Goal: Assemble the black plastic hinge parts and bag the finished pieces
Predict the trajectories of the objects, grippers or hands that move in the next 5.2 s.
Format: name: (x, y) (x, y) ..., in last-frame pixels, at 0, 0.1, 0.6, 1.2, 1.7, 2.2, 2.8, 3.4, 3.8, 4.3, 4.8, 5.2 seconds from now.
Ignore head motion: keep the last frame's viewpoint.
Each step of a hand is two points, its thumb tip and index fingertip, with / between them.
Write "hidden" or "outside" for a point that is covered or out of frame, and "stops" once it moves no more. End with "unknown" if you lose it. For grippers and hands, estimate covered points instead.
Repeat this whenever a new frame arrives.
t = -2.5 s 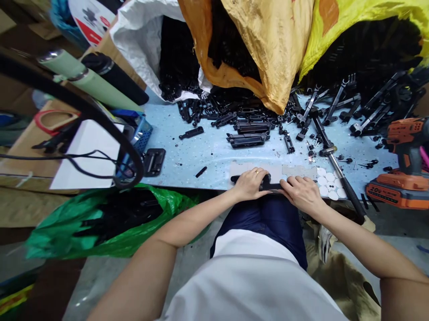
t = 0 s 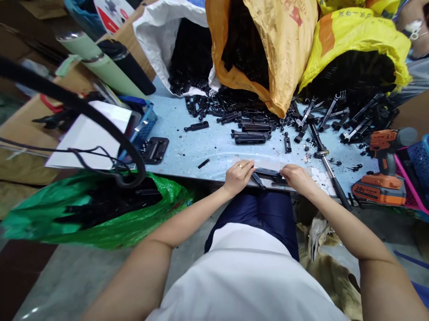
black plastic hinge channel: (267, 173) (266, 175) (256, 174) (258, 172) (272, 177) (264, 179) (263, 179) (276, 245) (263, 161) (257, 149) (253, 151) (253, 151)
long black hinge arm: (282, 185) (282, 185) (282, 185) (283, 184) (283, 184) (276, 182) (287, 174) (292, 243) hidden hidden hidden hidden
short black hinge link: (196, 127) (196, 127) (196, 127) (196, 127) (196, 127) (196, 127) (196, 127) (196, 127) (196, 127) (196, 127) (199, 124) (228, 150)
left hand: (253, 170)/(253, 164) (255, 173)/(251, 168) (259, 181)/(256, 184) (261, 181)/(255, 184) (271, 181)/(269, 171) (265, 174)/(252, 176) (262, 169)/(251, 174) (257, 222)/(267, 219) (264, 170)/(266, 162) (254, 145)/(254, 136) (195, 127)/(200, 125) (229, 152)/(231, 143)
right hand: (283, 176)/(282, 180) (275, 176)/(274, 174) (254, 174)/(247, 164) (252, 155)/(249, 158) (282, 189)/(293, 185) (278, 185)/(290, 184) (263, 185)/(261, 172) (279, 231)/(267, 219) (276, 137)/(274, 137) (293, 108)/(295, 108) (289, 111)/(299, 108) (297, 174)/(301, 171)

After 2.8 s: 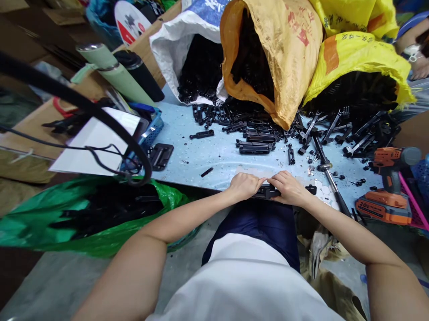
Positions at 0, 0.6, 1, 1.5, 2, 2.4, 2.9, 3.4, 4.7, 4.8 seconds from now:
black plastic hinge channel: (265, 190) (279, 265) (266, 172) (260, 158) (256, 161) stops
long black hinge arm: (294, 192) (300, 269) hidden hidden hidden hidden hidden hidden hidden hidden
short black hinge link: (202, 135) (202, 135) (202, 135) (202, 135) (203, 132) (231, 159) (261, 180) (248, 169) (269, 178) (261, 177)
black plastic hinge channel: hidden hidden hidden hidden hidden (287, 180) (276, 177) (281, 181) (274, 183) (275, 189)
left hand: (265, 180)/(253, 184) (262, 241)/(270, 235) (266, 181)/(269, 173) (257, 155)/(258, 146) (199, 135)/(204, 132) (232, 161)/(234, 153) (258, 183)/(264, 176) (251, 170)/(253, 161) (265, 179)/(270, 171) (262, 180)/(268, 170)
right hand: (266, 197)/(264, 183) (284, 251)/(270, 235) (280, 148)/(278, 148) (296, 119)/(298, 119) (292, 122)/(302, 119) (300, 186)/(304, 183) (274, 177)/(270, 168) (282, 195)/(273, 195) (272, 180)/(267, 167) (278, 168)/(274, 158)

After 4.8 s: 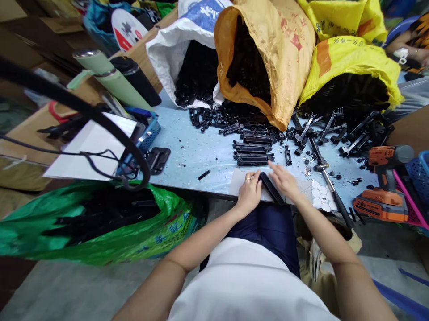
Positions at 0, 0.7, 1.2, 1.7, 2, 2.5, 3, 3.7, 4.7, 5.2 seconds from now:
short black hinge link: (259, 177) hidden hidden (254, 193) (254, 193) (254, 193) (254, 193) hidden hidden hidden
black plastic hinge channel: (271, 188) (264, 181) (256, 184) (275, 185) (275, 185) (275, 185) (275, 185) (273, 186) (265, 272) (266, 216)
long black hinge arm: hidden (287, 178) (279, 192) (286, 191) (286, 197) (292, 196) (292, 196) (287, 195) (283, 279) (284, 213)
left hand: (260, 181)/(265, 170) (265, 185)/(267, 178) (271, 197)/(269, 182) (288, 172)/(287, 165) (310, 160)/(313, 162) (271, 161)/(270, 159) (255, 176)/(252, 171) (265, 195)/(271, 186) (249, 244)/(264, 244) (247, 221)/(264, 187)
right hand: (276, 168)/(271, 158) (290, 179)/(288, 174) (275, 193)/(281, 192) (284, 194)/(288, 191) (287, 198)/(289, 196) (337, 178)/(333, 176) (293, 181)/(294, 181) (282, 198)/(280, 185) (296, 264)/(277, 244) (273, 195)/(264, 161)

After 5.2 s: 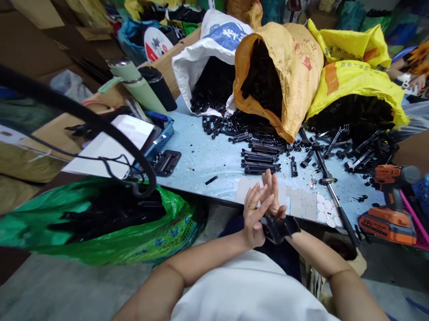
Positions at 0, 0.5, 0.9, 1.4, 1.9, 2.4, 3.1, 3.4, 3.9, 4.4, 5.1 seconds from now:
black plastic hinge channel: (275, 228) (260, 183) (250, 165) stops
black plastic hinge channel: hidden hidden hidden hidden (276, 165) (279, 187) (286, 191) (289, 189) (279, 184) (269, 190) (262, 192)
short black hinge link: hidden hidden hidden (234, 133) (238, 141) (266, 182) (269, 185) (275, 184) (269, 179) hidden hidden
long black hinge arm: (321, 163) (321, 163) (321, 163) (321, 163) (321, 163) (321, 163) (321, 163) (321, 163) (321, 163) (326, 155) (282, 204)
left hand: (256, 232)/(273, 198) (268, 189)/(267, 170) (259, 170)/(259, 154) (234, 138)/(236, 135) (239, 147)/(240, 140) (267, 182)/(270, 174) (272, 186)/(275, 175) (276, 186)/(280, 176) (267, 182)/(271, 172) (263, 190)/(267, 185) (277, 214)/(274, 193)
right hand: (281, 206)/(272, 172) (258, 149)/(259, 144) (257, 124)/(258, 120) (264, 105)/(267, 103) (291, 175)/(291, 171) (279, 181)/(273, 171) (282, 190)/(277, 172) (283, 194)/(280, 174) (274, 188)/(275, 172) (320, 161)/(320, 159) (283, 208)/(287, 205)

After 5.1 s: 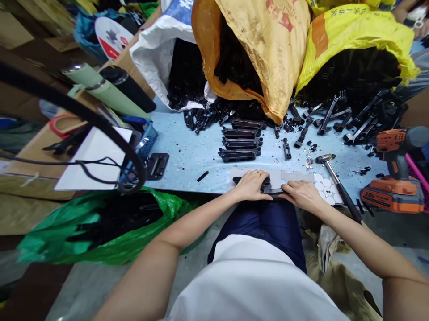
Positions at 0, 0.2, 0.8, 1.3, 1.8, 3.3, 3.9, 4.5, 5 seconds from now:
black plastic hinge channel: (251, 181) (251, 181) (251, 181) (266, 180) (266, 180) (271, 184) (264, 188) (260, 278) (247, 179)
long black hinge arm: (278, 190) (277, 191) (277, 184) (288, 190) (295, 189) (286, 188) (283, 190) (291, 272) hidden
left hand: (272, 200)/(268, 179) (272, 200)/(268, 180) (271, 191)/(266, 178) (289, 131)/(291, 132) (255, 152)/(258, 150) (278, 192)/(274, 179) (268, 181)/(257, 181) (246, 259)/(261, 246) (255, 189)/(254, 170)
right hand: (278, 194)/(283, 190) (278, 194)/(283, 190) (279, 186)/(284, 183) (300, 178)/(298, 175) (316, 153)/(313, 152) (282, 191)/(277, 179) (279, 193)/(293, 189) (295, 286)/(277, 253) (287, 176)/(290, 167)

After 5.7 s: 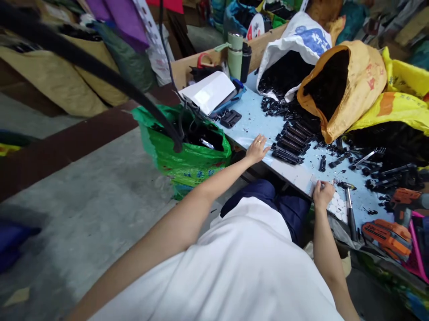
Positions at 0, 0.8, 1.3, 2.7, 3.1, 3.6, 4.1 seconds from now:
orange cordless drill: (398, 223) (398, 223) (400, 224) (339, 124) (327, 114) (324, 120) (320, 126)
left hand: (270, 148)/(267, 140) (267, 149)/(267, 144) (297, 163)/(295, 151) (317, 158)/(309, 144) (315, 158)/(310, 144) (316, 158)/(310, 144) (304, 164)/(301, 151)
right hand: (319, 181)/(318, 184) (317, 183)/(315, 186) (404, 211)/(416, 215) (325, 126)/(327, 124) (316, 118)/(318, 117) unknown

